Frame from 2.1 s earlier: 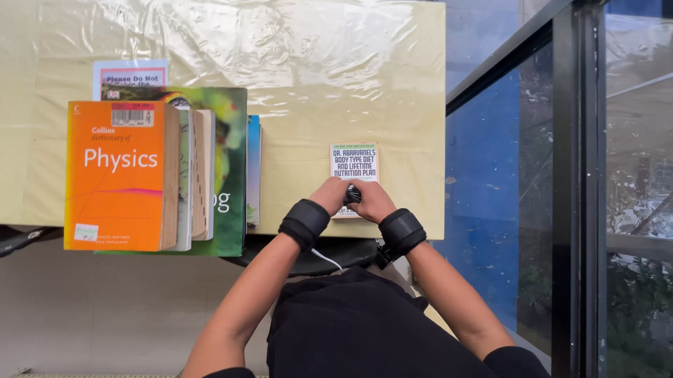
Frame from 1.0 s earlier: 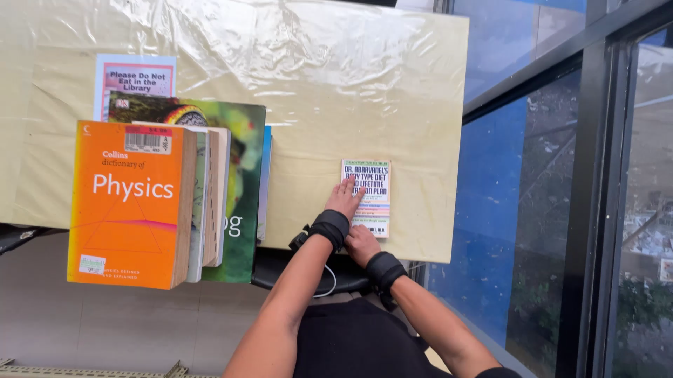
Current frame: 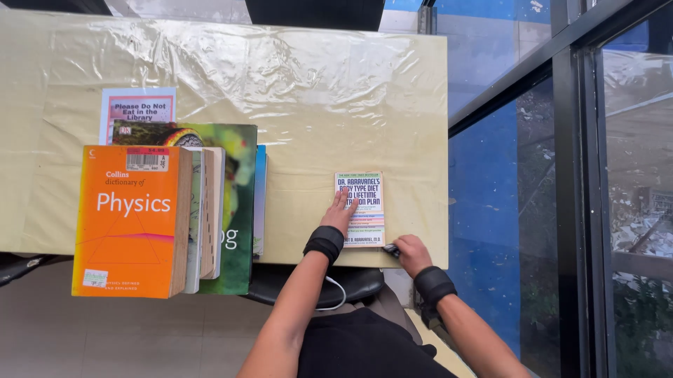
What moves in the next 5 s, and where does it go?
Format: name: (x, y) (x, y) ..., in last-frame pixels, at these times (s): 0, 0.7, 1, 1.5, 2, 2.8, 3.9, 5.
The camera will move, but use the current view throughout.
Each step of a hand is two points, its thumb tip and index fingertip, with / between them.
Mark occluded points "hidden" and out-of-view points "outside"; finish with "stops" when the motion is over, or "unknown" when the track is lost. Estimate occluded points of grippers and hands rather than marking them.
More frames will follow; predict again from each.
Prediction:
white paperback diet book: (360, 211) (360, 211) (364, 219) (333, 222) (340, 230) (364, 218) stops
dark plaid cloth: (392, 250) (377, 238) (375, 239) (362, 240) (397, 241) (373, 223) (374, 220) (376, 226)
left hand: (344, 224)/(358, 198) (348, 214)/(336, 208) (346, 218)/(337, 206) (340, 225)/(327, 218) (364, 229)/(360, 218) (353, 246)/(352, 200) (350, 239)/(352, 200) (347, 224)/(350, 200)
right hand: (401, 250)/(394, 243) (376, 242)/(377, 232) (373, 243)/(374, 233) (362, 242)/(362, 236) (394, 240)/(400, 235) (374, 236)/(365, 218) (378, 229)/(366, 213) (382, 235)/(368, 217)

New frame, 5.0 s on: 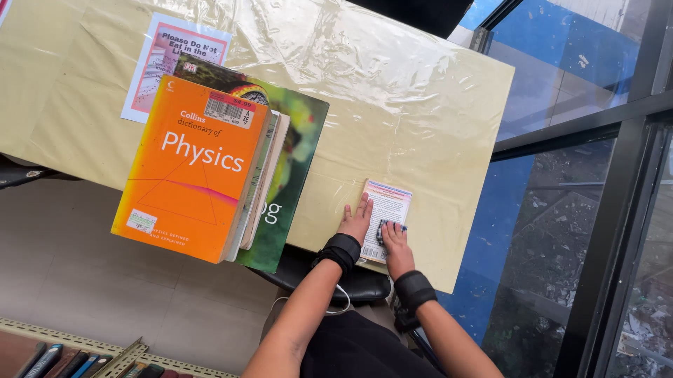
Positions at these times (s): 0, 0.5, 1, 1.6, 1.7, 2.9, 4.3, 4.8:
dark plaid cloth: (390, 232) (389, 235) (384, 226) (382, 222) (384, 221) (384, 187) (373, 246) (369, 256)
left hand: (360, 222)/(369, 198) (360, 222)/(369, 198) (361, 223)/(369, 198) (370, 244)/(363, 203) (372, 245)/(365, 204) (372, 245)/(366, 203) (355, 229)/(360, 209) (350, 228)/(359, 210)
right hand: (394, 242)/(384, 221) (393, 244)/(384, 224) (390, 236)/(379, 217) (380, 231)/(375, 210) (381, 230)/(376, 210) (383, 200)/(377, 180) (377, 256)/(365, 237) (374, 268)/(358, 251)

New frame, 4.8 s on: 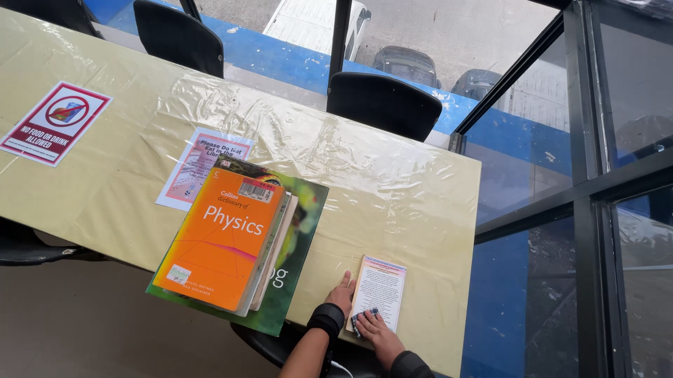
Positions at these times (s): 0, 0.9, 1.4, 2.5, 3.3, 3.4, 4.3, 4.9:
dark plaid cloth: (365, 321) (357, 316) (360, 323) (377, 314) (375, 321) (378, 295) (377, 304) (385, 282)
left hand: (347, 295)/(355, 278) (354, 300)/(350, 277) (352, 307)/(346, 277) (344, 304)/(345, 277) (340, 296)/(341, 271) (339, 295)/(341, 271) (344, 288)/(346, 270) (346, 285)/(347, 266)
right hand: (370, 334)/(355, 316) (363, 336)/(347, 320) (367, 341)/(351, 327) (384, 327)/(370, 310) (380, 338)/(368, 318) (381, 312)/(370, 293) (383, 314)/(371, 297) (386, 295)/(378, 274)

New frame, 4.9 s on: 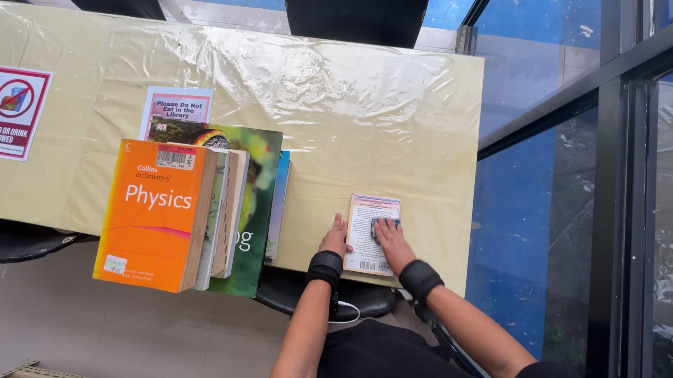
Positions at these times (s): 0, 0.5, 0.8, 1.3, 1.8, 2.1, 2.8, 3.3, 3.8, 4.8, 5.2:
white paperback diet book: (372, 235) (372, 235) (372, 235) (372, 235) (372, 235) (372, 235) (372, 235) (357, 234) (354, 239) (344, 238) (361, 250)
dark plaid cloth: (384, 229) (374, 257) (373, 218) (377, 241) (379, 240) (364, 251) (383, 245) (377, 241) (377, 248) (372, 251) (388, 255)
left hand: (346, 237)/(344, 218) (344, 245)/(343, 224) (342, 236)/(339, 222) (344, 231)/(340, 216) (349, 242)/(342, 214) (351, 240)/(341, 213) (347, 240)/(340, 220) (351, 229)/(336, 222) (342, 215)/(322, 226) (348, 228)/(336, 226) (341, 233)/(334, 241)
right hand: (386, 242)/(376, 222) (379, 264)/(365, 246) (373, 231)/(364, 212) (379, 256)/(369, 235) (381, 255)/(372, 233) (369, 262)/(357, 242) (383, 259)/(379, 237) (381, 252)/(384, 232) (381, 260)/(379, 239) (374, 242)/(364, 242) (369, 258)/(369, 252)

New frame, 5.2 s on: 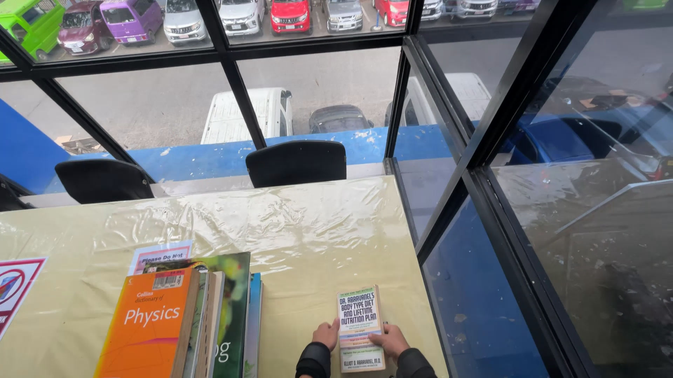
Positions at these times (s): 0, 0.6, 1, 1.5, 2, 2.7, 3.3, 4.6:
white paperback diet book: (360, 330) (348, 333) outside outside outside outside outside hidden
dark plaid cloth: (385, 329) (387, 373) outside outside outside outside outside outside
left hand: (338, 314)/(333, 327) (326, 331)/(332, 332) outside/(334, 366) outside outside outside outside outside
right hand: (368, 334)/(367, 330) (361, 351)/(363, 337) outside outside outside outside outside outside

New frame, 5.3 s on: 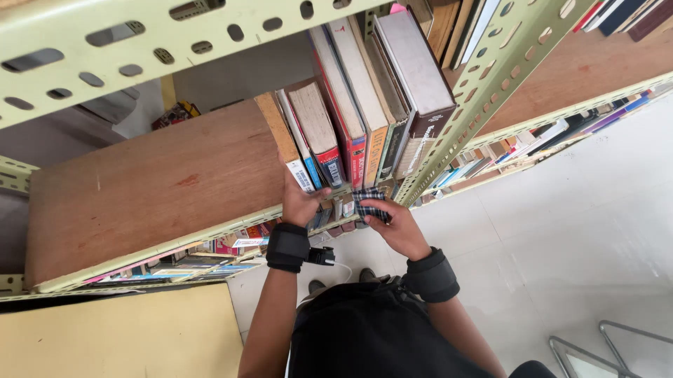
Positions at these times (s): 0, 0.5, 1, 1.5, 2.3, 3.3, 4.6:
white paperback diet book: (286, 145) (295, 152) (300, 152) (304, 148) (311, 141) (302, 147) hidden
dark plaid cloth: (371, 205) (381, 213) (382, 217) (385, 216) (388, 214) (388, 219) (314, 258)
left hand: (332, 188)/(285, 153) (331, 198)/(321, 178) (338, 199)/(307, 162) (341, 195)/(308, 157) (320, 195)/(296, 153) (327, 194)/(288, 162) (252, 371)/(243, 364)
right hand: (365, 220)/(362, 204) (373, 227)/(371, 210) (376, 232)/(372, 217) (379, 230)/(375, 215) (380, 228)/(378, 212) (381, 233)/(378, 217) (316, 261)/(307, 265)

